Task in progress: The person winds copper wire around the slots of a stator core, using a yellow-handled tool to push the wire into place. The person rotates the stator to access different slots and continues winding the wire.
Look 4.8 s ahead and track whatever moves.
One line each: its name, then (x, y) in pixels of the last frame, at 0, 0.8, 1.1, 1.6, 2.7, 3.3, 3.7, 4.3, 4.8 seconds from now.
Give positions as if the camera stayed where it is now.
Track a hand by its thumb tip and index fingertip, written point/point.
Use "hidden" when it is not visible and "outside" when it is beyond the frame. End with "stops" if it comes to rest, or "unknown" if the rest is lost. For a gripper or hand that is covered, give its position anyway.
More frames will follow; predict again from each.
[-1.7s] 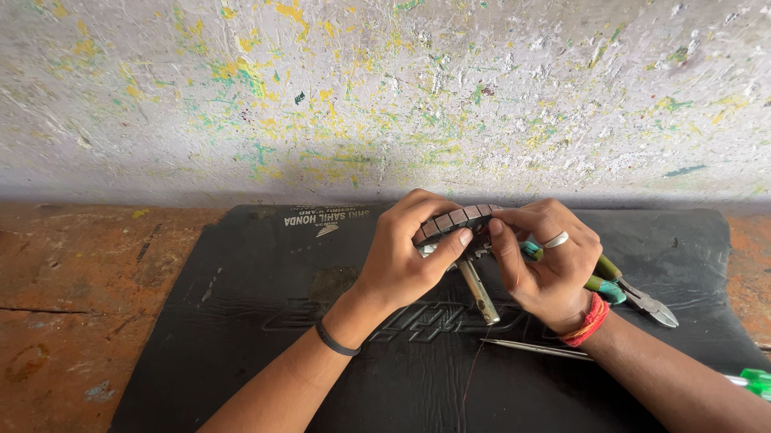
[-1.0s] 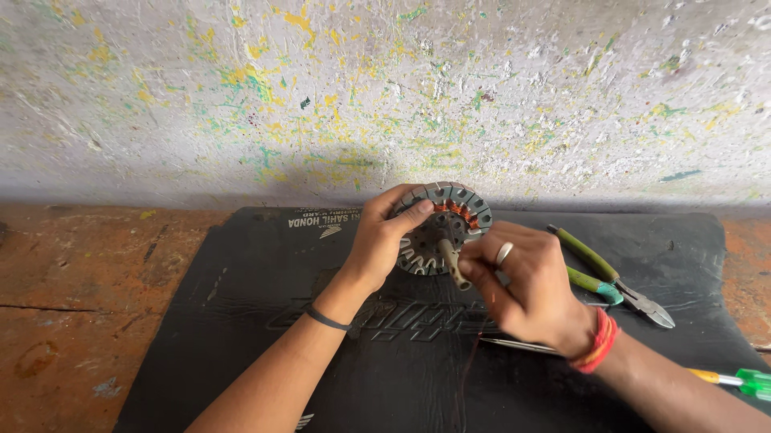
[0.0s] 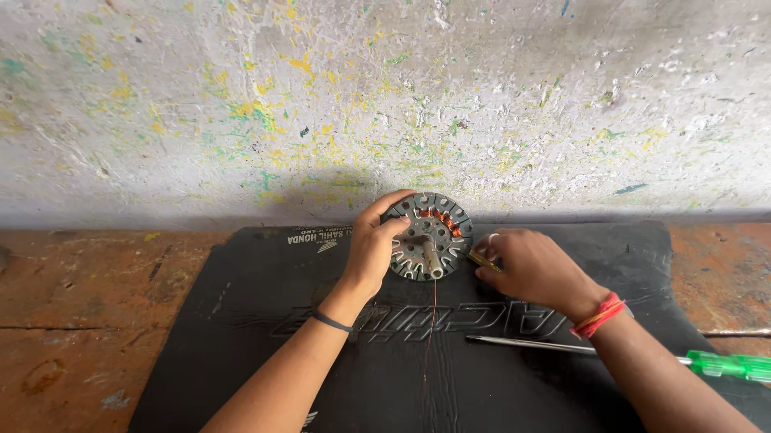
round metal stator core with shaft: (425, 237) (436, 235) (439, 233) (439, 233) (438, 237) (436, 235) (433, 235) (430, 238) (415, 263)
small yellow-handled screwdriver: (490, 265) (520, 219) (513, 229) (509, 227) (522, 155) (484, 168) (490, 202) (489, 180) (482, 185)
thin copper wire: (430, 337) (443, 346) (444, 346) (444, 344) (443, 344) (445, 332) (446, 331) (414, 335) (387, 344)
left hand: (406, 222)/(416, 195) (427, 221)/(426, 189) (426, 223)/(427, 186) (428, 222)/(430, 188) (423, 208)/(425, 191) (427, 211)/(430, 192) (432, 217)/(424, 194) (423, 219)/(422, 189) (418, 216)/(433, 206)
right hand: (479, 269)/(476, 251) (508, 230)/(529, 209) (492, 240)/(492, 224) (493, 234)/(488, 223) (494, 163)/(497, 159) (449, 184)/(474, 173) (459, 200)/(467, 202) (474, 180)/(474, 185) (461, 183)/(449, 205)

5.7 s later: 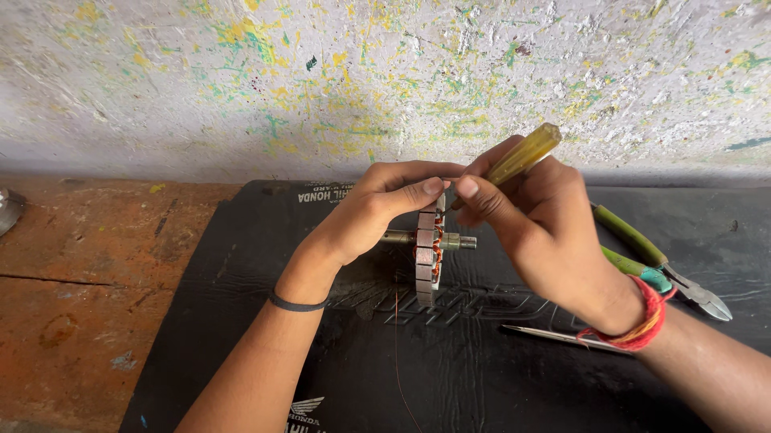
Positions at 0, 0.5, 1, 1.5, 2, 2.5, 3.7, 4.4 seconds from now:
round metal stator core with shaft: (429, 242) (435, 240) (454, 242) (441, 223) (442, 222) (442, 227) (453, 226) (462, 229)
small yellow-handled screwdriver: (506, 166) (521, 194) (536, 210) (548, 275) stops
thin copper wire: (396, 337) (391, 335) (399, 341) (452, 328) (446, 326) (461, 326) (458, 328) (471, 336)
left hand: (440, 183)/(466, 175) (443, 181)/(470, 181) (462, 198)/(454, 195) (428, 165)/(418, 195) (447, 188)/(443, 179) (448, 199)/(442, 180) (450, 197)/(446, 183) (468, 217)/(461, 190)
right hand: (464, 182)/(463, 182) (487, 195)/(488, 197) (522, 219)/(523, 234) (474, 208)/(458, 168) (470, 221)/(464, 187) (462, 216)/(457, 200) (495, 255)/(492, 249) (489, 175)/(483, 162)

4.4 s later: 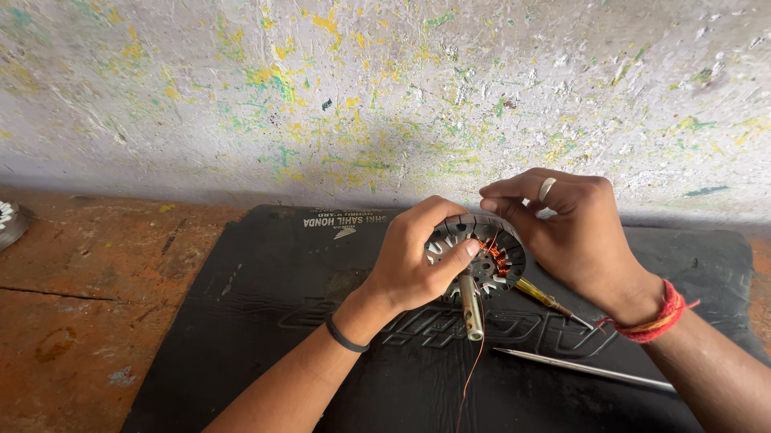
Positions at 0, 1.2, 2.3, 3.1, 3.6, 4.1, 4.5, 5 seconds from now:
round metal stator core with shaft: (471, 255) (472, 256) (464, 257) (464, 254) (466, 254) (456, 255) stops
thin copper wire: (477, 355) (457, 358) (480, 362) (459, 358) (437, 363) (442, 359) (448, 353) (487, 337)
left hand: (477, 245)/(471, 219) (451, 248)/(467, 224) (466, 236)/(465, 239) (473, 233)/(471, 208) (472, 234)/(472, 201) (454, 227)/(459, 205) (446, 220)/(457, 208) (468, 246)/(465, 214)
right hand: (496, 207)/(491, 195) (502, 192)/(491, 196) (495, 239)/(503, 248) (463, 262)/(476, 271) (428, 429)/(443, 429) unknown

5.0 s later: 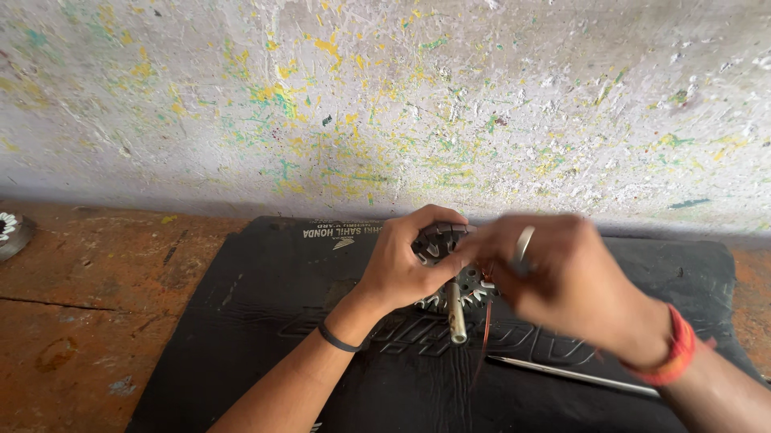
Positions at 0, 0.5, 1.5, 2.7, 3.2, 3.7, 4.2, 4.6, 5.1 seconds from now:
round metal stator core with shaft: (452, 267) (464, 266) (455, 264) (458, 265) (460, 267) (463, 267) (462, 269) (466, 264) (466, 262)
thin copper wire: (484, 343) (471, 341) (496, 342) (493, 348) (493, 350) (510, 359) (511, 364) (491, 381) (437, 389)
left hand: (466, 255)/(463, 225) (450, 257)/(474, 223) (460, 249)/(467, 231) (455, 236)/(457, 236) (457, 246)/(460, 235) (459, 258)/(465, 240) (465, 266)/(470, 250) (469, 255)/(474, 222) (467, 252)/(473, 221)
right hand: (485, 269)/(472, 261) (488, 223)/(484, 210) (489, 243)/(493, 244) (471, 260)/(477, 261) (475, 258)/(479, 259) (475, 269)/(486, 274) (472, 288)/(483, 290) (457, 313)/(467, 310) (460, 414)/(462, 417)

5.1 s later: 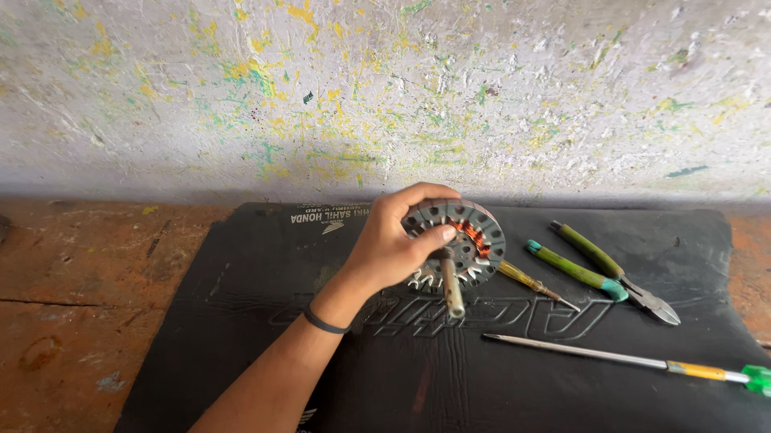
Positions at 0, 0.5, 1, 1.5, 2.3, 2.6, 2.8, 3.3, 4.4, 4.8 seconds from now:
round metal stator core with shaft: (451, 244) (452, 250) (448, 245) (457, 253) (454, 254) (449, 257) (447, 261) (436, 266) (448, 278) (440, 272)
small yellow-handled screwdriver: hidden hidden (571, 181) (542, 224) (557, 209) (529, 245) (508, 269) (529, 245) (514, 231) (544, 219)
thin copper wire: (425, 373) (418, 334) (424, 318) (424, 337) (424, 345) (377, 341) (366, 337) (375, 353) stops
left hand: (451, 233)/(455, 202) (455, 232)/(455, 210) (445, 218)/(453, 205) (458, 238)/(468, 209) (459, 243)/(465, 217) (432, 231)/(443, 200) (435, 221)/(434, 202) (445, 241)/(455, 211) (459, 274)/(475, 225) (453, 257)/(462, 219)
right hand: (449, 396)/(451, 399) (506, 267)/(504, 252) (565, 184)/(574, 180) (546, 224)/(578, 207) (556, 207)/(552, 202) (518, 239)/(514, 228) (492, 269)/(499, 251) (533, 244)/(532, 228) (522, 215)/(512, 224) (536, 203)/(531, 207)

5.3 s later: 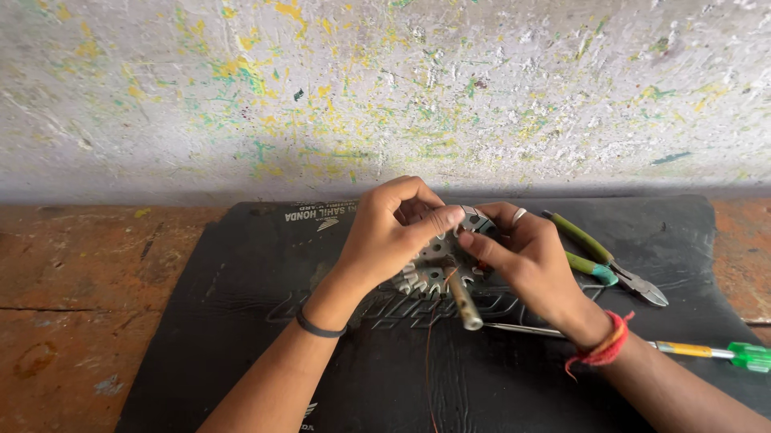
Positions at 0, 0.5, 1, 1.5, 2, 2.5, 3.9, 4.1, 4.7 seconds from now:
round metal stator core with shaft: (446, 250) (446, 255) (443, 252) (442, 256) (442, 254) (438, 253) (460, 219) (473, 230) (478, 235)
thin copper wire: (428, 349) (432, 346) (436, 347) (430, 353) (428, 347) (421, 346) (522, 288) (523, 293) (509, 297)
left hand: (458, 213)/(439, 221) (463, 226)/(442, 232) (454, 217)/(438, 224) (456, 223)/(440, 228) (455, 220)/(440, 228) (446, 214)/(447, 210) (434, 221)/(464, 224) (458, 220)/(478, 212) (463, 229)/(499, 212)
right hand: (470, 243)/(466, 223) (468, 250)/(460, 237) (467, 250)/(462, 226) (465, 248)/(458, 235) (471, 240)/(464, 228) (467, 242)/(458, 232) (504, 224)/(513, 214) (512, 203)/(524, 195) (508, 199)/(511, 192)

